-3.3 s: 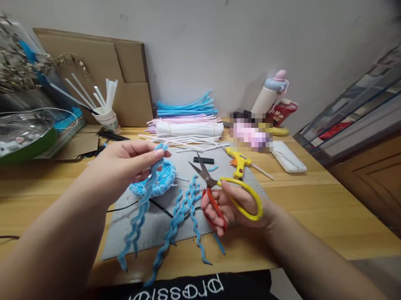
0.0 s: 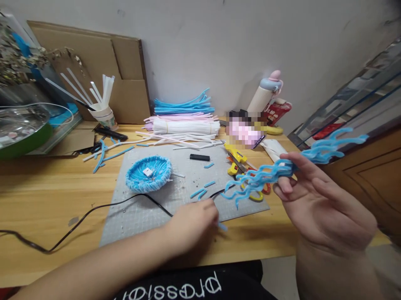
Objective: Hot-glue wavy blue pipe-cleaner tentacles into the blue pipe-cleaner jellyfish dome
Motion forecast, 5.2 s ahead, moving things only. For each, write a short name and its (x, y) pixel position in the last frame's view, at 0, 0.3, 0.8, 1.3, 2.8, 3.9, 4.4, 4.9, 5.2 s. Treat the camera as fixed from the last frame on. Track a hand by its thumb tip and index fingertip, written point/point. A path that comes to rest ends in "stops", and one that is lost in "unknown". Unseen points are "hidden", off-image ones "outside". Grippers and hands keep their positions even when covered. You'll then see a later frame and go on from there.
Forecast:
bunch of wavy blue pipe cleaners: (285, 168) (283, 169) (287, 167) (288, 166) (191, 169) (182, 166) stops
single wavy blue pipe cleaner: hidden hidden hidden hidden hidden (210, 167) (216, 173) (227, 183) (136, 210)
left hand: (212, 217)/(213, 221) (204, 195)/(201, 189) unknown
right hand: (310, 174)/(291, 156) (306, 174)/(288, 159) (304, 175)/(291, 159) (307, 173)/(295, 158) (187, 155)/(187, 153) (205, 143)/(210, 147) unknown

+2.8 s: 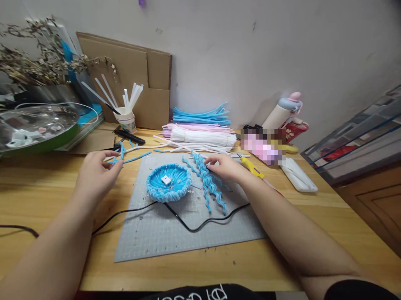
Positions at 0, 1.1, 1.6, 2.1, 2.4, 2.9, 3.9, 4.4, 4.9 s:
scissors with red and yellow handles: (268, 201) (268, 201) (268, 201) (268, 201) (266, 193) (279, 197) (218, 159) stops
yellow hot glue gun: (251, 167) (251, 167) (251, 167) (251, 167) (251, 167) (251, 167) (251, 174) (287, 180) (327, 163)
blue pipe-cleaner jellyfish dome: (169, 182) (169, 182) (169, 182) (169, 182) (169, 182) (169, 182) (187, 202) (183, 194) (185, 197)
single wavy blue pipe cleaner: hidden (235, 182) (248, 190) (268, 205) (166, 221) (121, 206) (161, 192) (153, 184) (161, 179)
right hand: (205, 165)/(204, 162) (232, 157)/(236, 162) unknown

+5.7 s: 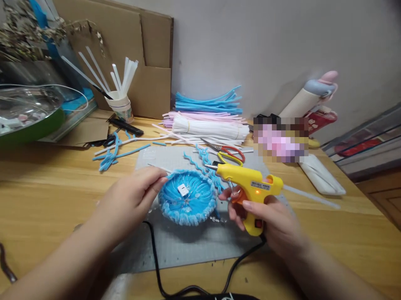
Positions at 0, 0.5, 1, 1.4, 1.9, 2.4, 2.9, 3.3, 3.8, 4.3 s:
yellow hot glue gun: (251, 188) (242, 182) (245, 184) (247, 192) (245, 198) (241, 195) (245, 194) (242, 190) (243, 200) (237, 190)
single wavy blue pipe cleaner: (166, 175) (170, 173) (174, 175) (175, 183) (174, 190) (173, 197) (177, 196) (159, 196) hidden hidden
left hand: (166, 181)/(168, 185) (170, 179)/(166, 189) (173, 181)/(172, 188) (171, 188)/(177, 188) (166, 188)/(178, 189) (176, 200)/(182, 194) (176, 197)/(178, 198) (169, 194)/(169, 192) (165, 195)/(177, 195) (164, 189)/(175, 189)
right hand: (241, 201)/(231, 197) (234, 199)/(227, 196) (241, 203)/(235, 196) (257, 203)/(237, 209) (256, 205)/(232, 214) (249, 202)/(233, 216) (252, 207)/(234, 204) (253, 195)/(236, 200) (249, 215)/(230, 211) (248, 196)/(234, 198)

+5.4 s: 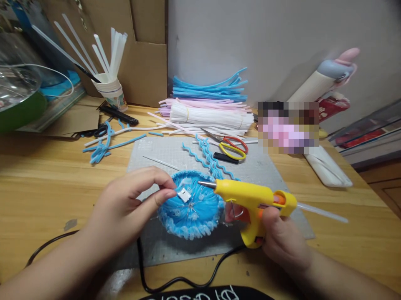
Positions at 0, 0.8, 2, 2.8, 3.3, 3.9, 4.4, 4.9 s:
single wavy blue pipe cleaner: (164, 191) (173, 195) stops
right hand: (264, 209)/(231, 212) (266, 212)/(237, 222) (263, 212)/(237, 219) unknown

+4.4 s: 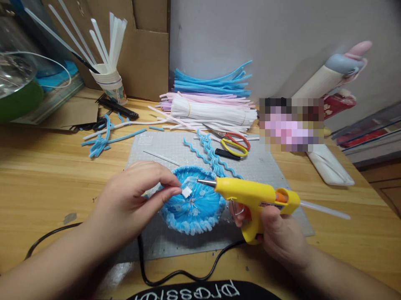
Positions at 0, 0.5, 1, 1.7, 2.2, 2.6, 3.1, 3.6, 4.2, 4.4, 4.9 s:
yellow hot glue gun: (256, 199) (256, 199) (256, 197) (254, 200) (257, 199) (258, 200) (254, 204) (255, 206) stops
single wavy blue pipe cleaner: (172, 188) (172, 189) (172, 188) (174, 190) (173, 189) (170, 184) (160, 190) (177, 203) (177, 205) (176, 205) (175, 199)
left hand: (174, 185)/(179, 193) (174, 186)/(179, 192) (174, 186)/(178, 192) (176, 186)/(181, 192) (177, 186)/(180, 193) (170, 183)/(174, 193) (166, 190)/(171, 197) (177, 198)/(164, 214) (170, 198)/(160, 216) (170, 199)/(160, 217) (169, 192)/(164, 207)
right hand: (270, 210)/(241, 218) (266, 206)/(242, 218) (267, 205)/(243, 217) (265, 210)/(241, 219) (272, 208)/(239, 215) (268, 208)/(238, 204) (263, 214)/(234, 211) (270, 207)/(235, 224) (268, 204)/(243, 231) (270, 204)/(246, 232) (265, 208)/(242, 230)

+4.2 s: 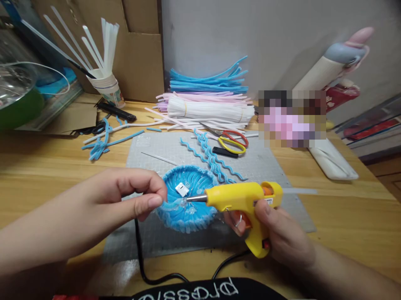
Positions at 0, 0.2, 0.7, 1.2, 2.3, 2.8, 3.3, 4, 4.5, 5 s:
yellow hot glue gun: (247, 204) (247, 204) (246, 205) (245, 204) (255, 176) (256, 176) (257, 175) (257, 174) (257, 175) (250, 174)
single wavy blue pipe cleaner: (169, 204) (169, 204) (167, 198) (172, 206) (132, 166) (134, 167) (136, 166) (138, 165) stops
left hand: (162, 197)/(153, 215) (162, 198)/(154, 216) (160, 192)/(157, 206) (166, 199)/(166, 212) (185, 182)/(184, 186) (189, 185)/(185, 188) (189, 185)/(185, 190) (192, 185)/(188, 190) (191, 187)/(185, 194) (191, 185)/(191, 187)
right hand: (259, 201)/(236, 228) (260, 201)/(239, 229) (255, 205)/(235, 227) (256, 202)/(235, 227) (262, 168)/(242, 175) (262, 168)/(243, 175) (264, 167)/(241, 176) (263, 167)/(242, 178) (262, 167)/(241, 178) (231, 193)/(226, 182)

